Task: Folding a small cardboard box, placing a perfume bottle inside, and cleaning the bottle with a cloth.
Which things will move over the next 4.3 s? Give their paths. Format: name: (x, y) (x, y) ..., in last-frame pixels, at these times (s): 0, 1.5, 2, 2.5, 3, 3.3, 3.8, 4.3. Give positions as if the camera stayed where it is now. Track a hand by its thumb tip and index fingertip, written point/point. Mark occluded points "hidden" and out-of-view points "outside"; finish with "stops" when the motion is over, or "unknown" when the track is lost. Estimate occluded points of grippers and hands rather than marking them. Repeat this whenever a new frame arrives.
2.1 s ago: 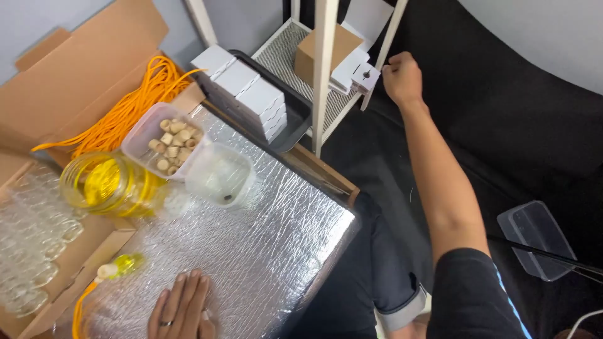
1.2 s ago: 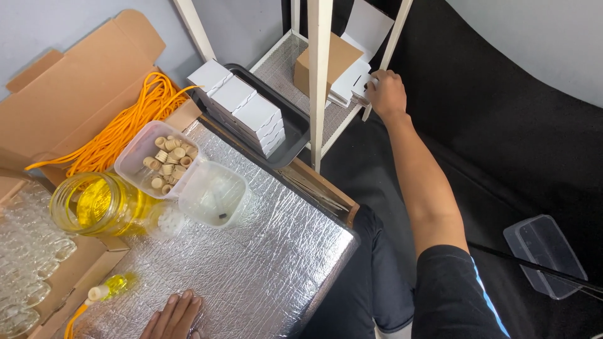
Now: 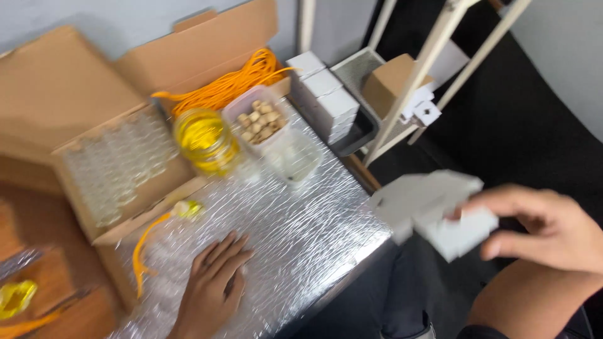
small white and brown folding cardboard box: (433, 211) (196, 292) (193, 269) (195, 273) (193, 271) stops
left hand: (244, 270)/(254, 251) (173, 278)/(173, 280) (161, 270)/(163, 254) (189, 288)/(187, 285) (200, 300)/(194, 273) (194, 289)/(191, 271) (188, 293)/(183, 262) (191, 285)/(187, 265)
right hand: (485, 257)/(465, 208) (223, 250)/(241, 255) (227, 239)/(247, 243) (222, 268)/(228, 253) (232, 271)/(216, 243) (221, 273)/(203, 244) (222, 272)/(208, 243) (222, 272)/(206, 241)

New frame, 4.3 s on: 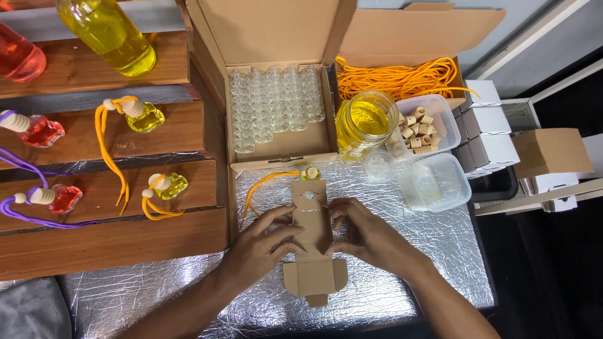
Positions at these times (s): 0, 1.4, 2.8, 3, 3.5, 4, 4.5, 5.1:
small white and brown folding cardboard box: (313, 241) (312, 244) (312, 250) (312, 249) (324, 250) (320, 248) (318, 244) (316, 245)
left hand: (294, 247)/(301, 229) (294, 250)/(298, 211) (295, 247)/(292, 212) (296, 247)/(297, 218) (295, 249)/(297, 225) (302, 262)/(293, 251) (303, 269)/(295, 248) (300, 269)/(290, 244)
right hand: (331, 254)/(329, 218) (333, 251)/(326, 217) (330, 245)/(323, 214) (326, 247)/(318, 218) (315, 262)/(316, 218) (316, 288)/(310, 225) (311, 291)/(304, 237) (305, 291)/(308, 232)

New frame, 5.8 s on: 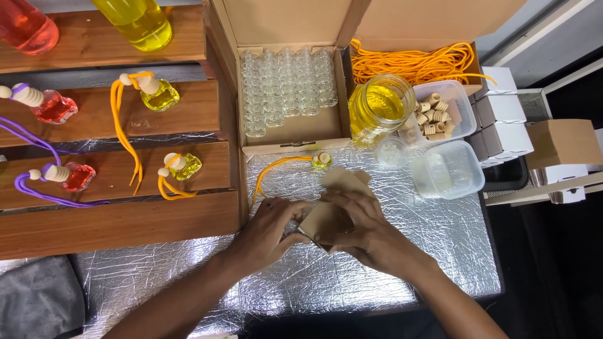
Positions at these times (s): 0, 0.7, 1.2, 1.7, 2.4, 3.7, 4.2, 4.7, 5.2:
small white and brown folding cardboard box: (332, 215) (330, 223) (328, 224) (327, 224) (328, 225) (321, 233) stops
left hand: (307, 244)/(308, 208) (306, 259)/(315, 219) (302, 258)/(309, 215) (297, 253)/(307, 216) (303, 261)/(306, 220) (303, 253)/(309, 211) (304, 258)/(302, 196) (305, 256)/(307, 210) (302, 252)/(307, 212)
right hand: (337, 253)/(322, 248) (342, 262)/(329, 234) (339, 268)/(346, 225) (335, 271)/(342, 229) (338, 271)/(350, 232) (339, 259)/(343, 221) (341, 255)/(355, 205) (343, 251)/(353, 204) (375, 212)/(367, 191)

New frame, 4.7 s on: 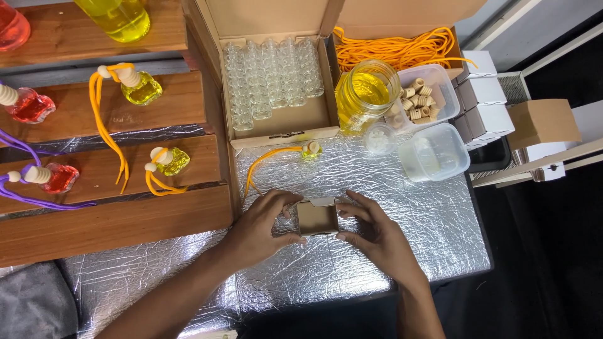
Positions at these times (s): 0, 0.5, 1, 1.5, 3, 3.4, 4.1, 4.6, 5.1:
small white and brown folding cardboard box: (318, 217) (319, 217) (322, 220) (317, 206) (313, 193) (313, 191) (319, 188) stops
small yellow perfume bottle with orange cord: (311, 152) (311, 152) (315, 152) (329, 157) (315, 188) stops
left hand: (303, 245)/(302, 200) (300, 241)/(302, 201) (307, 246)/(305, 203) (305, 234)/(297, 187) (307, 218)/(294, 181) (305, 216)/(297, 179) (305, 216)/(296, 183) stops
right hand: (339, 237)/(347, 190) (369, 196)/(361, 175) (315, 168)/(313, 139) (338, 169)/(329, 149) (322, 193)/(335, 184) (323, 193)/(330, 187) (342, 180)/(348, 181) (334, 184)/(338, 179) (353, 179)/(340, 157)

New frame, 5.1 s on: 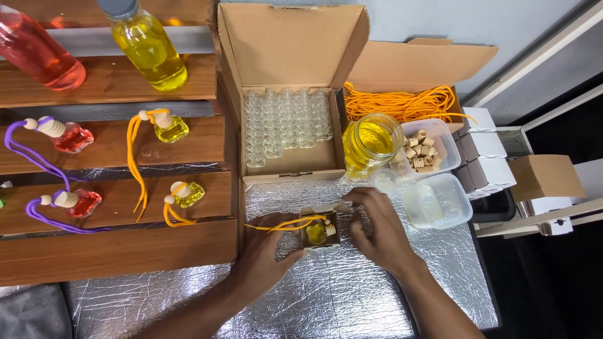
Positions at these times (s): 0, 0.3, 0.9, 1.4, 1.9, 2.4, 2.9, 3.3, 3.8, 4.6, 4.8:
left hand: (305, 254)/(299, 224) (305, 254)/(301, 220) (304, 257)/(297, 233) (304, 258)/(286, 249) (307, 254)/(308, 225) (306, 254)/(305, 223) (304, 253)/(298, 238) (303, 250)/(305, 228) (299, 249)/(305, 219) (305, 254)/(303, 227) (303, 254)/(301, 228)
right hand: (356, 222)/(344, 200) (315, 240)/(318, 221) (309, 244)/(311, 243) (313, 248)/(311, 244) (313, 249)/(309, 238) (322, 239)/(320, 231) (311, 251)/(306, 230) (314, 250)/(309, 238) (311, 255)/(295, 247) (326, 242)/(316, 232) (322, 246)/(309, 232)

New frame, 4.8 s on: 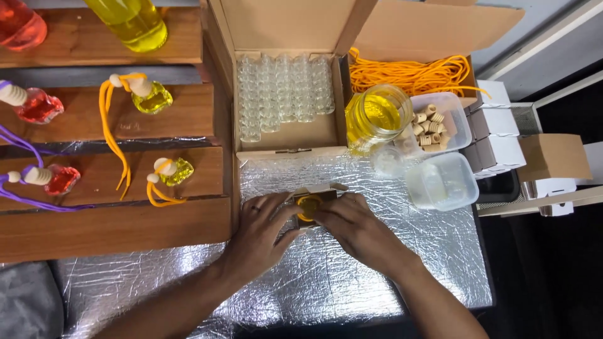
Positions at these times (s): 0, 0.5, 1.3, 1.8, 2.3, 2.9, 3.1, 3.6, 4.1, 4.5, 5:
left hand: (301, 234)/(299, 208) (298, 230)/(303, 213) (299, 230)/(305, 217) (301, 234)/(303, 204) (300, 233)/(302, 199) (298, 233)/(288, 217) (301, 233)/(290, 216) (297, 233)/(305, 209) stops
right hand: (320, 228)/(308, 214) (318, 223)/(317, 224) (308, 231)/(309, 225) (315, 231)/(316, 220) (342, 227)/(331, 216) (332, 216)/(335, 208) (326, 217)/(327, 201) (329, 217)/(328, 202) (329, 229)/(325, 221) (339, 217)/(340, 222) (336, 215)/(331, 219)

